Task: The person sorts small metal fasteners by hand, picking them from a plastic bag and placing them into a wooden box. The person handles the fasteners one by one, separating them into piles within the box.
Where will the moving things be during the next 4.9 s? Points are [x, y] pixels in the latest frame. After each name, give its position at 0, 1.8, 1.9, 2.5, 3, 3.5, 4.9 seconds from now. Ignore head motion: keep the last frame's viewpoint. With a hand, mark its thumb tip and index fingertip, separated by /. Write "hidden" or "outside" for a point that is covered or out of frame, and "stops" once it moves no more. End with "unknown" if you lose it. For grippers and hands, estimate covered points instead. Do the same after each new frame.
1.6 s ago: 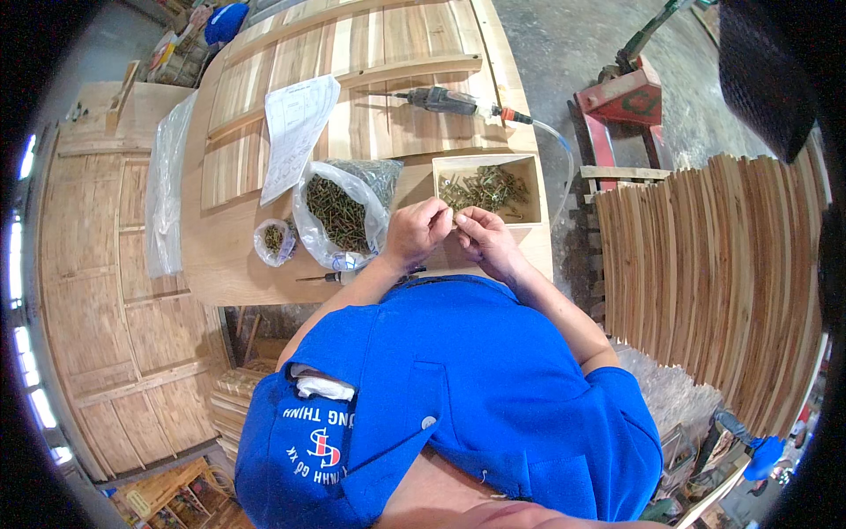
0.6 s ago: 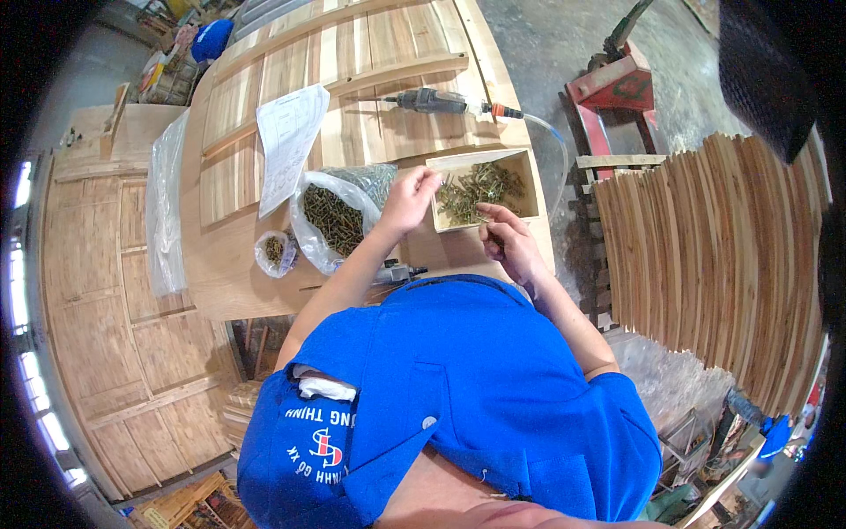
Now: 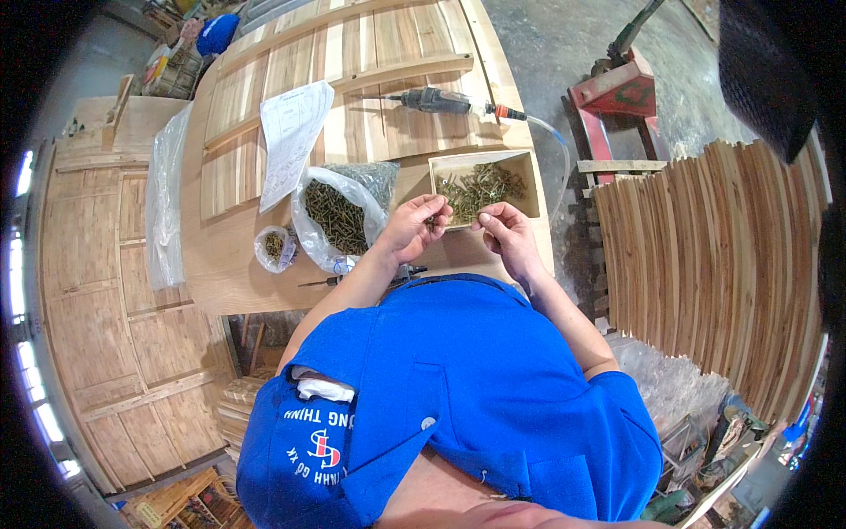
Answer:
handful of brass screws: [434, 220] [435, 212] [435, 212] [444, 225] [448, 232] [451, 217] hidden
left hand: [438, 200]/[444, 203] [435, 196]/[446, 189] [437, 197]/[447, 190] [446, 206]/[457, 192] [456, 214]/[467, 198] [466, 217]/[463, 214] [440, 185]/[441, 179]

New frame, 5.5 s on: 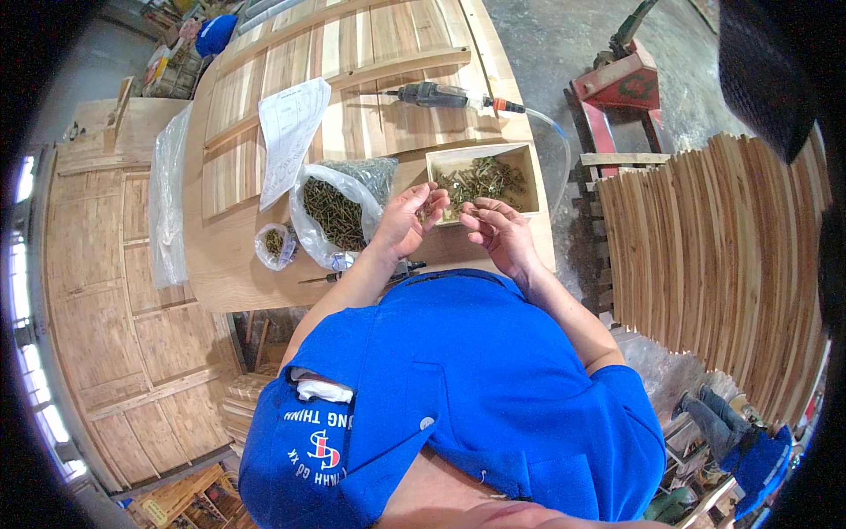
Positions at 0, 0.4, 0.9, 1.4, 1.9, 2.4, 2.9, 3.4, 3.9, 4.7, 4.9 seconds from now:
handful of brass screws: [427, 212] [435, 228] [448, 228] hidden hidden hidden hidden hidden [455, 213] [460, 223] [463, 223]
left hand: [423, 189]/[433, 187] [443, 201]/[449, 207] [458, 210]/[457, 214] [470, 210]/[469, 207] [477, 213]/[470, 208] [479, 217]/[470, 212] [468, 201]/[454, 207] [463, 195]/[455, 193] [451, 206]/[465, 200] [467, 211]/[468, 211] [467, 212]/[467, 211]
right hand: [486, 211]/[478, 202] [486, 207]/[482, 213] [477, 210]/[477, 215] [485, 205]/[484, 212] [490, 202]/[489, 211] [492, 204]/[490, 213] [500, 202]/[494, 212] [495, 210]/[489, 204] [486, 209]/[484, 206] [483, 217]/[480, 216] [482, 218]/[481, 217]

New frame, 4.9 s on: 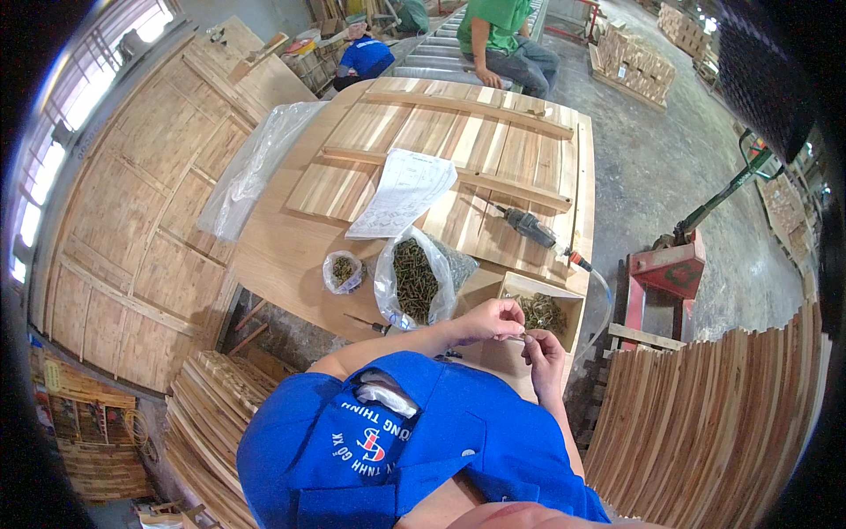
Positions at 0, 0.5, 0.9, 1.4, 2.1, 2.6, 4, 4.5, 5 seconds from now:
handful of brass screws: hidden hidden hidden hidden hidden hidden [497, 319] [499, 316] [480, 312]
left hand: [521, 329]/[520, 328] [527, 332]/[519, 329] [528, 322]/[519, 316] [497, 272]/[490, 270] [425, 293]/[421, 282] [427, 298]/[429, 293] [503, 325]/[502, 318] [504, 321]/[500, 316] [485, 303]/[494, 295]
right hand: [528, 339]/[526, 338] [530, 337]/[529, 331] [542, 334]/[545, 324] [542, 337]/[541, 331] [525, 327]/[521, 323] [521, 329]/[517, 326] [508, 321]/[501, 313] [512, 317]/[511, 317] [520, 324]/[519, 319]

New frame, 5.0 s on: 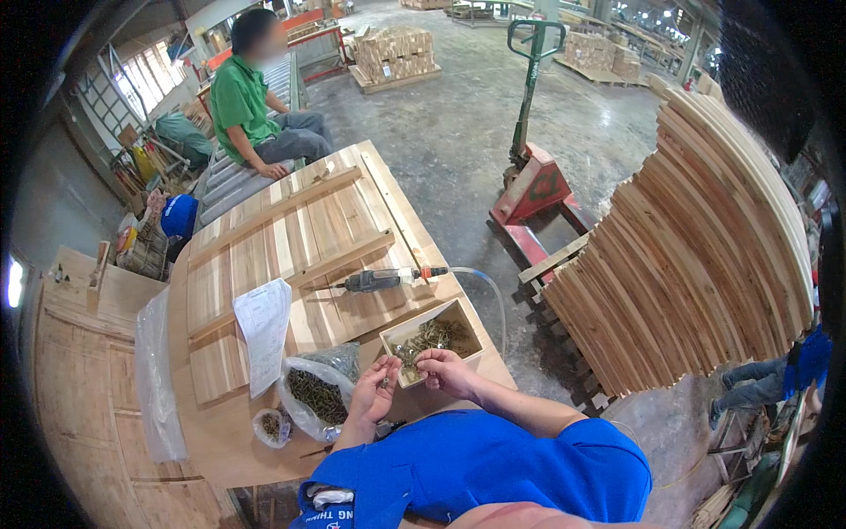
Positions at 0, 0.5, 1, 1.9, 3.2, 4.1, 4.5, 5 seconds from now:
handful of brass screws: [386, 380] [395, 385] [395, 388] [398, 392] [400, 379] [404, 379] [405, 379] [395, 383]
left hand: [385, 370]/[386, 359] [395, 373]/[398, 362] [391, 371]/[398, 366] [397, 373]/[402, 373] [411, 374]/[408, 370] [407, 367]/[404, 363] [394, 367]/[402, 365] [392, 368]/[399, 361]
right hand: [421, 365]/[418, 362] [430, 358]/[427, 362] [434, 352]/[434, 355] [429, 360]/[430, 364] [418, 373]/[417, 373] [434, 358]/[428, 351] [428, 367]/[419, 361] [429, 360]/[428, 357]

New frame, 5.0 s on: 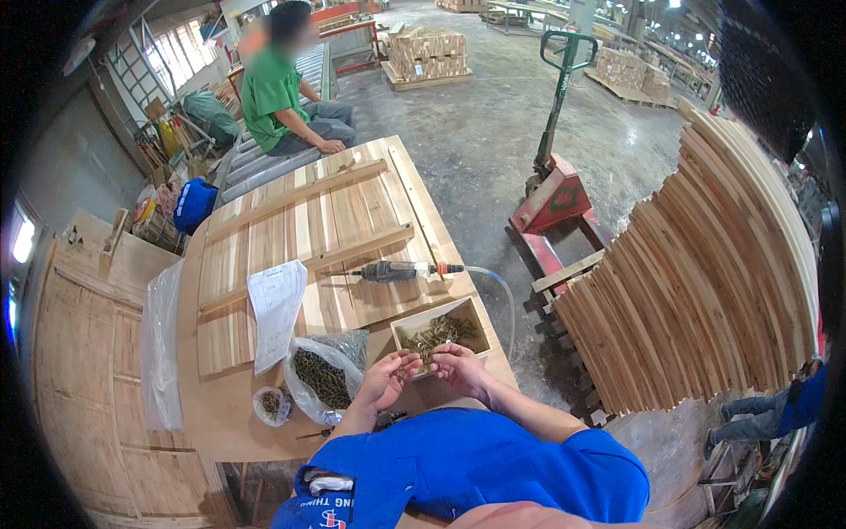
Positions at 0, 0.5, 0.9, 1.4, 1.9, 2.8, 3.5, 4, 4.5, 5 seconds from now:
handful of brass screws: [400, 373] [414, 376] [416, 375] [409, 363] [417, 361] hidden hidden hidden hidden hidden
left hand: [399, 358]/[408, 352] [414, 364]/[418, 361] [416, 363]/[418, 360] [418, 359]/[415, 357] [425, 359]/[421, 355] [430, 356]/[421, 355] [316, 362]/[310, 359] [322, 357]/[312, 359] [316, 362]/[314, 362] [385, 375]/[382, 372]
right hand: [437, 354]/[436, 351] [434, 358]/[436, 354] [433, 360]/[435, 356] [431, 357]/[431, 364] [431, 355]/[431, 363] [449, 339]/[446, 340] [449, 343]/[447, 346] [458, 345]/[456, 347] [450, 349]/[446, 350] [416, 375]/[407, 373]

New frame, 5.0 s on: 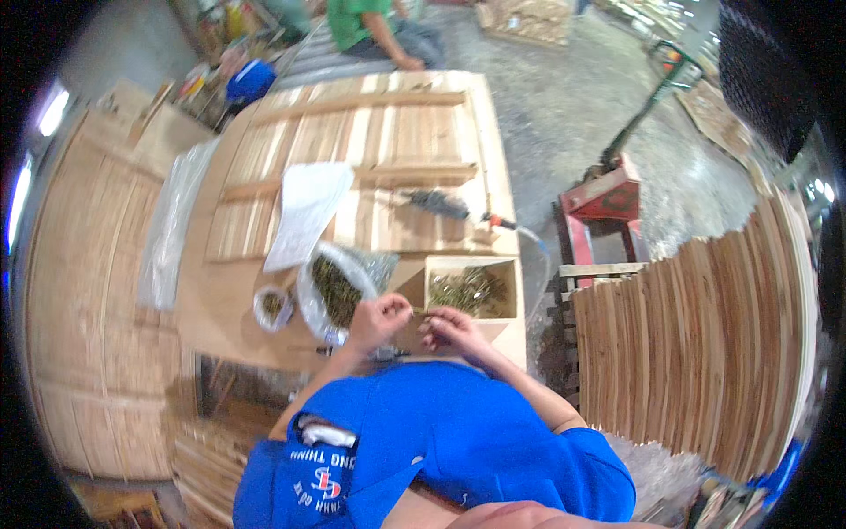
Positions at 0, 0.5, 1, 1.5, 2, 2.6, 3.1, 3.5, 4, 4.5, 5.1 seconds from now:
handful of brass screws: [404, 311] [433, 310] [416, 317] [423, 319] [425, 323] [428, 319] [430, 311] [437, 307] [445, 303] [410, 294] [431, 307]
left hand: [407, 310]/[404, 306] [438, 311]/[438, 302] [416, 301]/[425, 297] [424, 304]/[433, 296] [431, 306]/[440, 288] [432, 309]/[438, 296] [441, 311]/[440, 311] [441, 299]/[429, 304] [446, 291]/[437, 294] [411, 278]/[420, 273] [433, 292]/[442, 282]
right hand: [437, 320]/[427, 314] [452, 313]/[445, 312] [457, 309]/[452, 310] [456, 311]/[453, 310] [446, 314]/[446, 314] [449, 314]/[446, 315] [449, 312]/[448, 313] [465, 316]/[465, 299] [473, 310]/[472, 300] [468, 303]/[465, 302] [460, 308]/[458, 307]

